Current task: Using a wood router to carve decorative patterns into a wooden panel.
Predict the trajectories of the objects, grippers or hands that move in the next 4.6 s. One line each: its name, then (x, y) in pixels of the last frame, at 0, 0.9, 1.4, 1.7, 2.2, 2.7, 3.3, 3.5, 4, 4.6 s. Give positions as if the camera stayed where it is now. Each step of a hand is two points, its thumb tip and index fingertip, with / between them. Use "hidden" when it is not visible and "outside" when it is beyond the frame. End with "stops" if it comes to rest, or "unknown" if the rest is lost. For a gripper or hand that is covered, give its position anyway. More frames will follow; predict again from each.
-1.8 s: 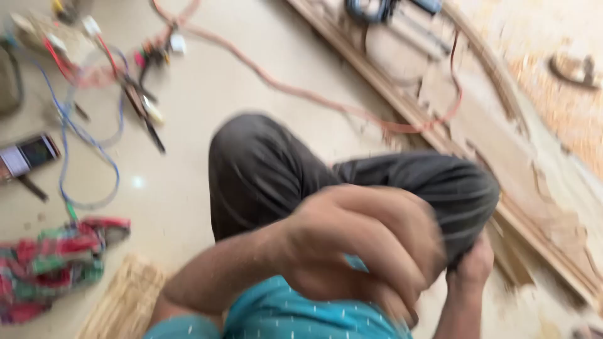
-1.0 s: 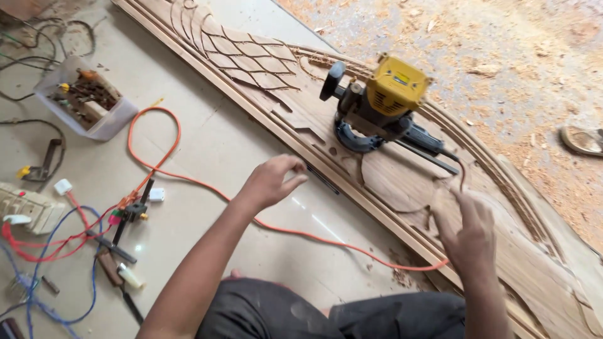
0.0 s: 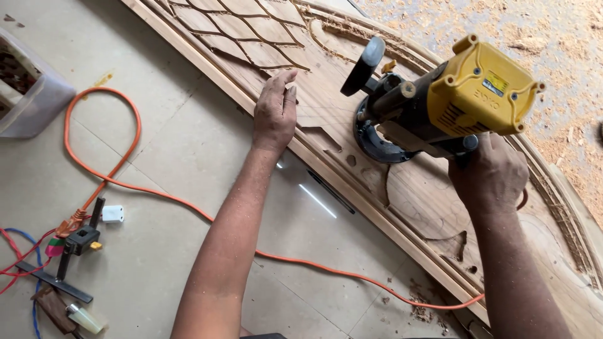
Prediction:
yellow and black wood router: (429, 105) (405, 63) (400, 55) (406, 56) (410, 58) (403, 62) (385, 63) (386, 66) stops
left hand: (296, 89)/(293, 70) (347, 110)/(342, 90) (360, 97)/(356, 89) (358, 93)/(353, 82) (358, 91)/(353, 83) (357, 92)/(353, 83) (356, 96)/(353, 84) stops
right hand: (451, 140)/(474, 142) (444, 116)/(449, 93) (458, 108)/(462, 91) (453, 108)/(456, 90) (454, 112)/(455, 87) (450, 108)/(454, 86) (406, 131)/(418, 127) (399, 122)/(408, 120) stops

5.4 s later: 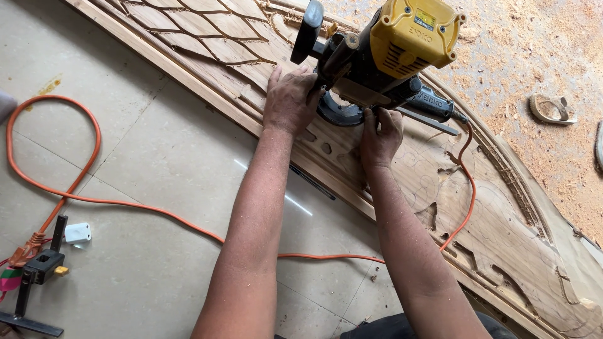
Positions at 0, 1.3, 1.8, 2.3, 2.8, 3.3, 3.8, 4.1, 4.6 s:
yellow and black wood router: (378, 64) (384, 68) (385, 69) (388, 71) stops
right hand: (368, 111)/(371, 111) (371, 113)/(374, 113) (371, 114)/(374, 114) (371, 116)/(375, 114) (372, 118)/(376, 118) (372, 119)/(375, 120) stops

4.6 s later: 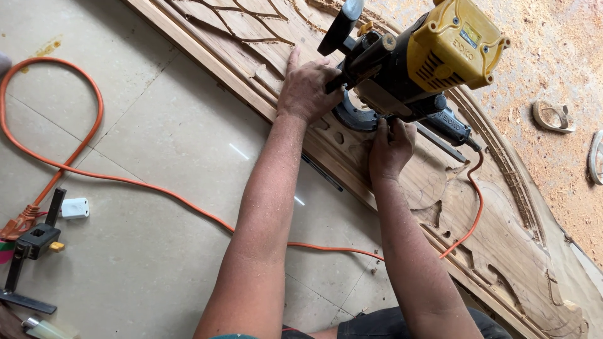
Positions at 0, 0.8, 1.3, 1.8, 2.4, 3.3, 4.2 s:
right hand: (382, 121)/(385, 124) (382, 121)/(384, 122) (382, 120)/(383, 122) (381, 122)/(382, 123) (380, 120)/(382, 120) (378, 119)/(381, 116) (377, 117)/(379, 113)

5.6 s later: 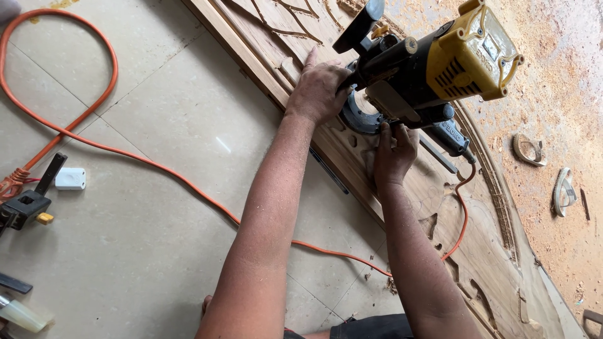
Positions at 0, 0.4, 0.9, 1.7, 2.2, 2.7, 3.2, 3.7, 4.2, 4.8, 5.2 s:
left hand: (353, 87)/(351, 78) (354, 85)/(354, 76) (355, 83)/(353, 74) (345, 75)/(345, 78) (350, 78)/(352, 69) (348, 77)/(353, 66) (350, 74)/(353, 64) (349, 76)/(351, 64) (349, 75)/(352, 64) stops
right hand: (384, 124)/(386, 123) (385, 124)/(388, 122) (386, 122)/(388, 122) (413, 124)/(443, 107) (416, 130)/(434, 115) (416, 129)/(435, 114) (418, 126)/(435, 111) stops

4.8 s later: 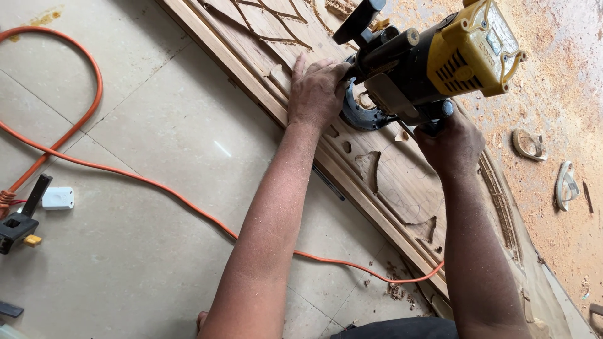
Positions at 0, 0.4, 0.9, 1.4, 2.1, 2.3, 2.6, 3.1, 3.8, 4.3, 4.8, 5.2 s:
yellow and black wood router: (421, 73) (423, 72) (426, 73) (431, 75) (422, 68) (419, 65) (417, 66) (412, 64) (413, 65) (411, 64) stops
left hand: (348, 78)/(349, 67) (349, 77)/(352, 67) (352, 77)/(352, 63) (357, 73)/(356, 64) (358, 68)/(357, 59) (358, 66)/(356, 58) (355, 65)/(355, 55) (354, 71)/(351, 58) (355, 67)/(351, 57) (355, 67)/(350, 58) (350, 68)/(346, 58) (347, 66)/(345, 59)
right hand: (418, 128)/(433, 115) (419, 127)/(433, 116) (419, 128)/(434, 117) (423, 128)/(436, 120) (423, 126)/(443, 111) (416, 141)/(441, 121) (382, 125)/(394, 119) (387, 120)/(390, 118) (388, 119)/(389, 117) (386, 118)/(387, 116) stops

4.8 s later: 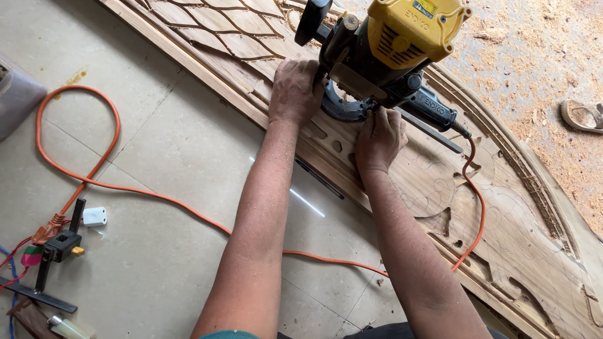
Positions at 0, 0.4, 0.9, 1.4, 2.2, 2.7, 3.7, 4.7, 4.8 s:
yellow and black wood router: (378, 57) (377, 55) (374, 54) (371, 53) (368, 56) (355, 54) (346, 53) (334, 54) (333, 55)
left hand: (324, 76)/(318, 69) (321, 75)/(317, 70) (319, 76)/(314, 69) (320, 78)/(312, 72) (331, 75)/(318, 68) (322, 80)/(313, 66) (321, 81)/(311, 64) (314, 85)/(303, 69) (313, 86)/(302, 69)

